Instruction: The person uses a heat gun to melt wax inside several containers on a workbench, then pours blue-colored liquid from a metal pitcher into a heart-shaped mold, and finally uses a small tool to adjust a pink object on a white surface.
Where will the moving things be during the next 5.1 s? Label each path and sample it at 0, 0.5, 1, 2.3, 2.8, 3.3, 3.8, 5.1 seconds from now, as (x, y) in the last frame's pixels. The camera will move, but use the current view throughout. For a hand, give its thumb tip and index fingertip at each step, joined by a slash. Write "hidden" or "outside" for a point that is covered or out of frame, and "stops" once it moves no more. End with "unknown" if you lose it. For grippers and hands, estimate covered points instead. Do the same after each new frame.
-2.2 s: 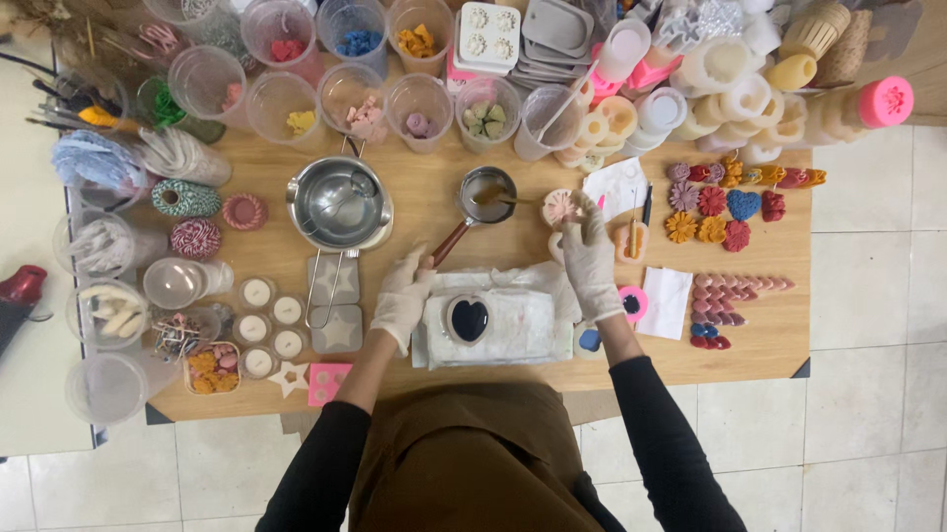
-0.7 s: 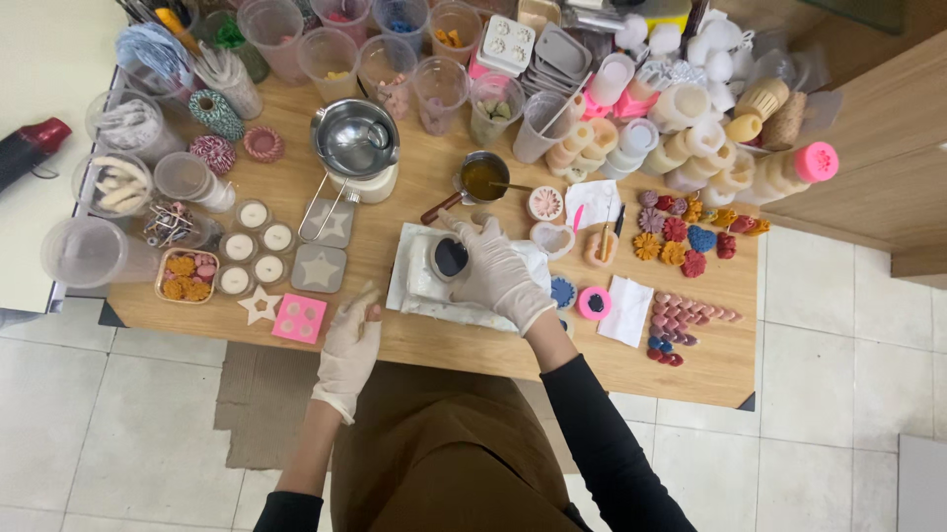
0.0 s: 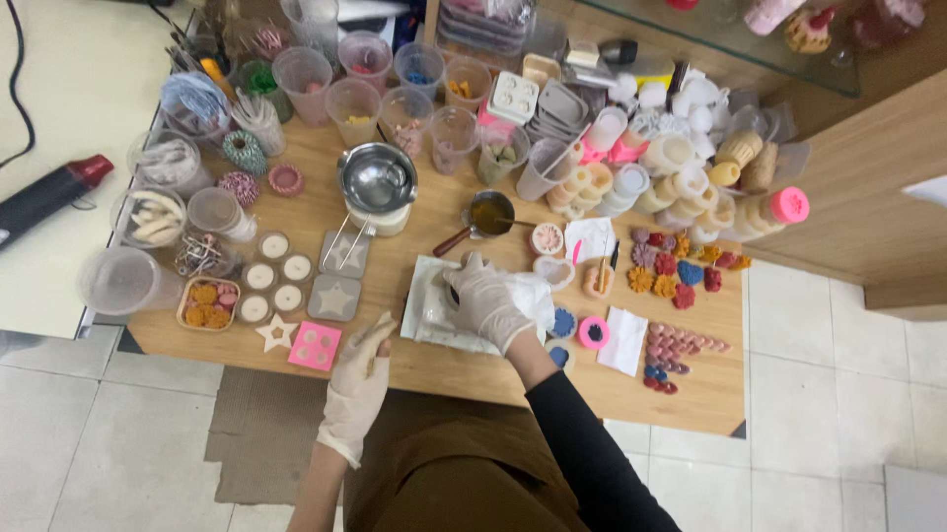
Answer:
heart-shaped mold with dark blue wax: (453, 291) (456, 301) (465, 302) (617, 377) (600, 386) (602, 383) (610, 381) (610, 381)
pink plastic sculpting tool: (576, 253) (576, 253) (576, 253) (576, 253) (576, 253) (576, 253) (576, 253) (483, 340)
left hand: (391, 351)/(396, 328) (394, 338)/(397, 317) (395, 327)/(398, 308) (495, 294)/(503, 277) (498, 300)/(506, 280) (504, 304)/(510, 286) (481, 315)/(486, 293) (444, 348)/(455, 354)
right hand: (454, 311)/(445, 286) (464, 308)/(445, 292) (470, 309)/(452, 289) (620, 386)/(617, 355) (601, 396)/(604, 368) (601, 394)/(600, 367) (614, 302)/(613, 301) (486, 339)/(485, 333)

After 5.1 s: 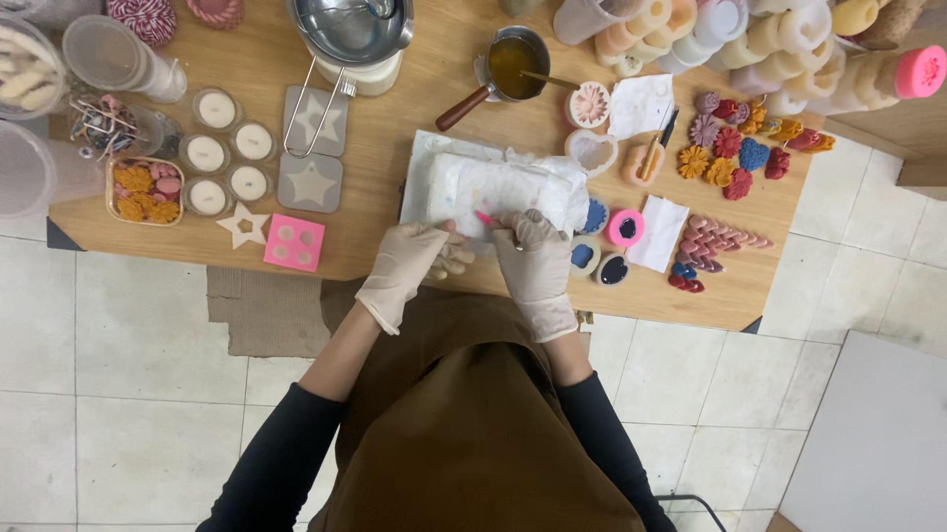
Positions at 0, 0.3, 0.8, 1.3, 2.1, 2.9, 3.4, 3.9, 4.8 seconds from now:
left hand: (445, 231)/(457, 237) (446, 223)/(453, 244) (460, 216)/(461, 244) (459, 213)/(462, 243) (454, 224)/(461, 233) (459, 213)/(463, 235) (461, 224)/(453, 233) (464, 226)/(462, 209) (462, 220)/(460, 215)

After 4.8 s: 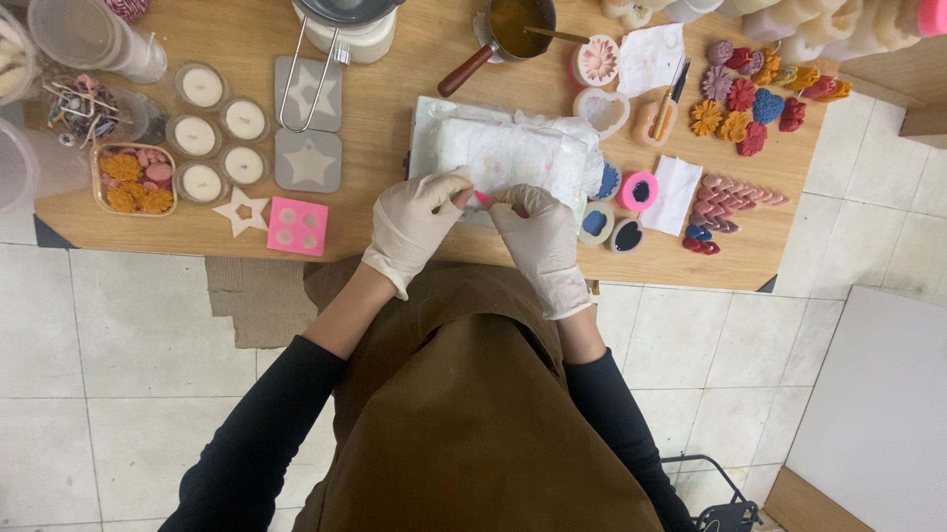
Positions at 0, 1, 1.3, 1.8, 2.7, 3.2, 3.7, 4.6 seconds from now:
pink plastic sculpting tool: (499, 205) (504, 200) (528, 200) (546, 197) (628, 176) (602, 192) (537, 166) (532, 156)
left hand: (466, 194)/(464, 189) (460, 183)/(460, 175) (458, 120)/(463, 107) outside/(510, 1) (430, 168)/(427, 154) (360, 177)/(360, 165) (409, 194)/(404, 182) (447, 229)/(441, 223)
right hand: (494, 205)/(497, 204) (502, 200)/(501, 195) (525, 202)/(526, 198) (530, 196)/(535, 196) (625, 187)/(621, 174) (607, 195)/(602, 173) (546, 173)/(533, 149) (494, 225)/(502, 229)

